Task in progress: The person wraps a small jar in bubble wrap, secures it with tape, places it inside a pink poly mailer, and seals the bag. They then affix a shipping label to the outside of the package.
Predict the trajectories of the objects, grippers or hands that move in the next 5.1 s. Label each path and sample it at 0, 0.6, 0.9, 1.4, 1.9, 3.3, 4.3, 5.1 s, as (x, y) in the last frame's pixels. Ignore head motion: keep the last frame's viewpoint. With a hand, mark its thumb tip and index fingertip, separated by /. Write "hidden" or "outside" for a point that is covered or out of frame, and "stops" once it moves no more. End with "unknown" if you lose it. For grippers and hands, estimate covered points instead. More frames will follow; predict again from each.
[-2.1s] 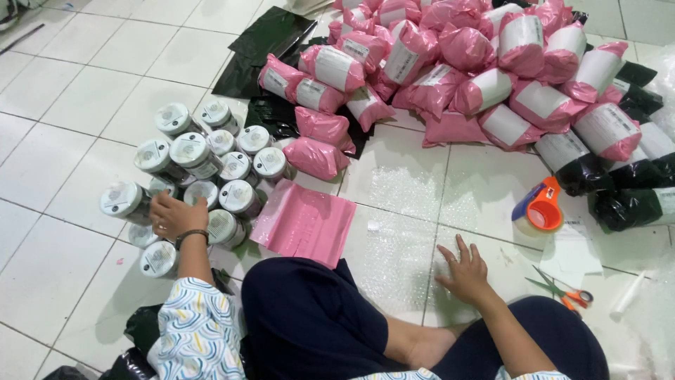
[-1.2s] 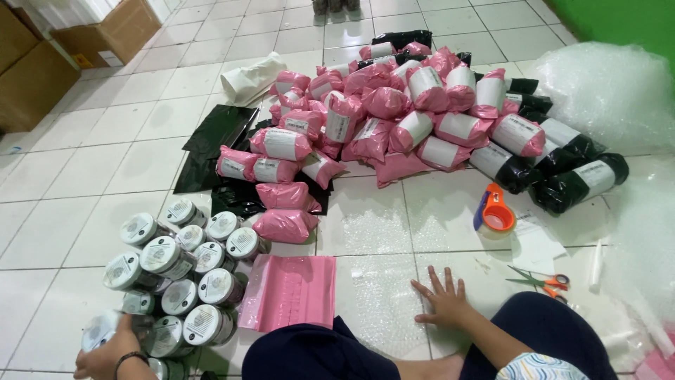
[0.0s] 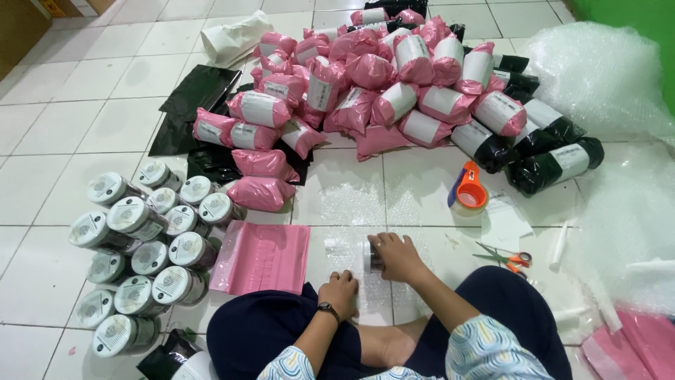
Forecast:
small jar with white lid: (378, 255) (373, 254) (366, 262) (365, 263) (367, 266) (373, 271) (362, 291) (365, 287)
clear bubble wrap sheet: (374, 248) (374, 248) (374, 248) (374, 248) (369, 253) (375, 260) (363, 273) (367, 280)
left hand: (357, 316)/(354, 286) (352, 311)/(351, 289) (353, 312)/(357, 291) (356, 304)/(354, 292) (350, 275)/(347, 274) (369, 270)/(376, 247) (357, 279)/(359, 272) (364, 310)/(356, 270)
right hand: (387, 270)/(369, 237) (383, 271)/(369, 236) (377, 279)/(360, 246) (367, 279)/(358, 248) (375, 273)/(359, 247) (379, 283)/(371, 257) (369, 247)/(364, 238) (366, 264)/(361, 255)

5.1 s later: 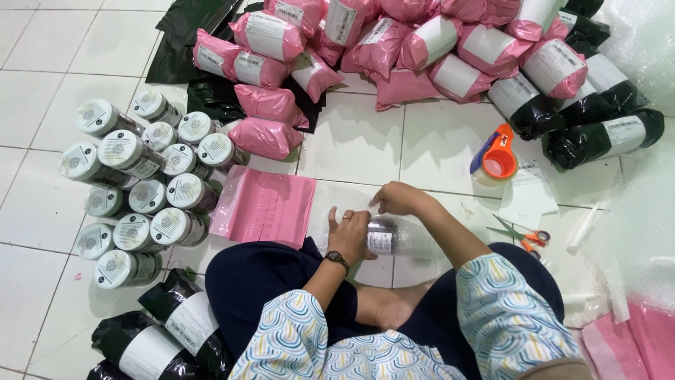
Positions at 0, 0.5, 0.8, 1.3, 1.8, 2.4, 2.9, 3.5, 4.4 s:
small jar with white lid: (374, 237) (374, 236) (375, 228) (381, 206) (386, 200) (378, 209) (373, 208) (374, 211) (378, 202)
clear bubble wrap sheet: (380, 232) (376, 233) (378, 226) (383, 204) (389, 199) (378, 209) (373, 209) (377, 211) (384, 201)
orange and blue tape dispenser: (496, 156) (496, 156) (496, 156) (496, 156) (497, 145) (387, 199) (376, 199) (388, 209) (396, 228)
left hand: (370, 259)/(367, 220) (372, 257)/(364, 217) (364, 233)/(371, 212) (366, 220)/(374, 202) (370, 216)/(378, 200) (368, 217)/(378, 206) (365, 213)/(371, 204) (369, 228)/(374, 194) (362, 233)/(393, 183)
right hand: (379, 215)/(375, 206) (382, 254)/(373, 214) (387, 237)/(372, 207) (402, 201)/(413, 175) (475, 160)/(480, 161) (404, 189)/(399, 204) (395, 181)/(387, 204) (402, 221)/(384, 239) (405, 249)/(389, 262)

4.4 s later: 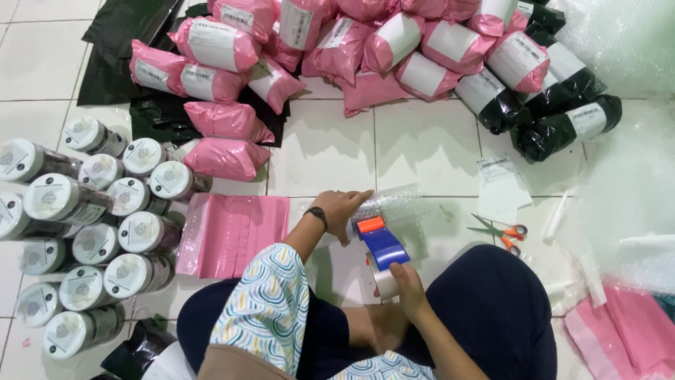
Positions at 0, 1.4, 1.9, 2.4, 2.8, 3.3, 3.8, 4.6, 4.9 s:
clear bubble wrap sheet: (364, 210) (365, 203) (364, 205) (365, 204) (358, 209) (358, 223) (351, 221) stops
orange and blue tape dispenser: (382, 249) (376, 259) (372, 261) (357, 295) (457, 185) (451, 141) stops
left hand: (345, 247)/(371, 191) (375, 213)/(371, 179) (373, 224)/(368, 182) (367, 226)/(365, 182) (354, 233)/(365, 186) (355, 216)/(359, 200) (360, 239)/(373, 207) (353, 219)/(374, 207) (358, 219)/(378, 206)
right hand: (392, 263)/(376, 275) (378, 276)/(367, 282) (376, 264)/(366, 278) (374, 269)/(366, 289) (433, 205)/(449, 204) (350, 234)/(364, 209) (367, 231)/(367, 212) (381, 216)/(378, 206) (366, 224)/(384, 209)

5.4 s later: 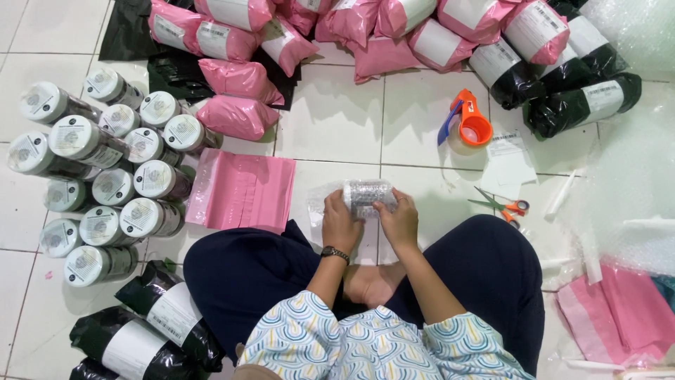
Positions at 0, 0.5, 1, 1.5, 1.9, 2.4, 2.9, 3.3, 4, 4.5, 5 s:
small jar with white lid: (368, 198) (366, 202) (363, 206) (364, 216) stops
clear bubble wrap sheet: (358, 201) (360, 203) (358, 206) (361, 217) stops
pink poly mailer: (243, 191) (243, 191) (243, 191) (243, 191) (243, 191) (243, 191) (230, 177) (233, 183) (176, 197) (147, 200) (153, 177)
left hand: (361, 221)/(341, 191) (334, 211)/(337, 210) (337, 217)/(327, 214) (350, 225)/(338, 228) (354, 228)/(339, 234) (245, 188)/(246, 180) (254, 185)/(236, 184) (238, 184)/(231, 182) (158, 168)/(145, 170) (132, 163)/(116, 168) (114, 139)/(117, 147)
right hand: (375, 202)/(394, 189) (375, 205)/(389, 186) (377, 207)/(388, 189) (338, 252)/(360, 193) (352, 248)/(353, 200) (346, 248)/(360, 200) (344, 245)/(359, 199) stops

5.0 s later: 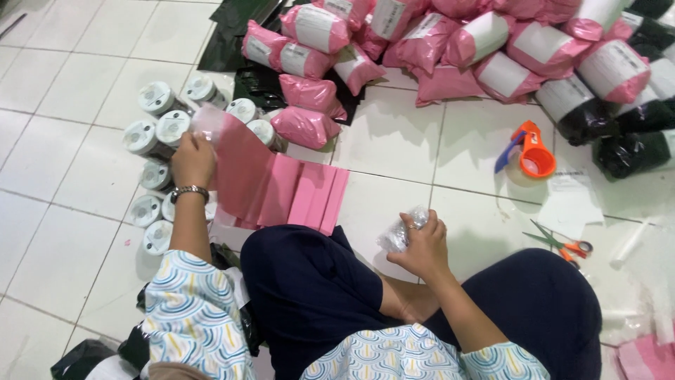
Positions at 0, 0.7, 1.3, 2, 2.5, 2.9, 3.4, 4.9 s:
small jar with white lid: (407, 229) (498, 208) (468, 215) (415, 222) (388, 250) (390, 249) (388, 255) (388, 245)
clear bubble wrap sheet: (405, 231) (498, 208) (468, 215) (413, 223) (388, 250) (390, 249) (388, 255) (388, 245)
pink poly mailer: (237, 164) (384, 133) (399, 182) (386, 182) (402, 195) (409, 194) (411, 196) (403, 193)
left hand: (199, 134)/(199, 141) (351, 147)/(355, 146) (402, 236)/(395, 233) (382, 207)/(371, 214) (391, 205)/(389, 207) (394, 210)/(389, 210) (390, 221)/(387, 203) (384, 211)/(378, 210)
right hand: (381, 257)/(405, 216) (485, 211)/(530, 199) (449, 221)/(490, 196) (391, 243)/(425, 217) (391, 284)/(385, 236) (395, 284)/(384, 238) (400, 288)/(383, 244) (398, 275)/(380, 234)

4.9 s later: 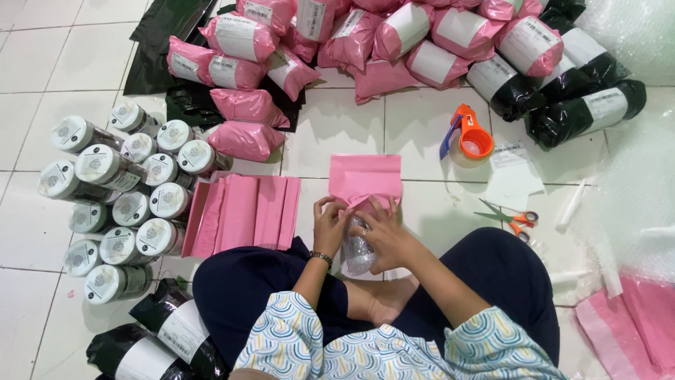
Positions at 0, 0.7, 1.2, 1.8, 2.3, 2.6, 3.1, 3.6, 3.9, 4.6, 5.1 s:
small jar with white lid: (360, 243) (360, 236) (360, 231) (372, 222) (370, 228) (369, 231) (353, 228) hidden hidden hidden hidden
clear bubble wrap sheet: (360, 243) (360, 236) (360, 231) (372, 222) (370, 228) (369, 231) (353, 232) hidden hidden hidden hidden
pink poly mailer: (365, 189) (367, 182) (375, 187) (383, 190) (381, 185) (377, 189) (349, 188) (348, 192) (354, 197) (360, 214) (356, 212)
left hand: (351, 209)/(345, 209) (353, 217)/(353, 215) (342, 229)/(330, 210) (352, 231)/(349, 201) (351, 233)/(346, 237) (357, 241)/(348, 245) (347, 231)/(332, 222) (369, 234)/(367, 230) (369, 246)/(366, 242) (353, 269)/(331, 247) (367, 231)/(367, 230)
right hand: (375, 271)/(350, 234) (373, 265)/(351, 218) (371, 260)/(356, 214) (379, 246)/(375, 193) (375, 252)/(366, 205) (373, 246)/(360, 210) (359, 253)/(346, 222) (363, 232)/(366, 193) (356, 250)/(343, 201) (367, 240)/(352, 190) (369, 230)/(361, 202)

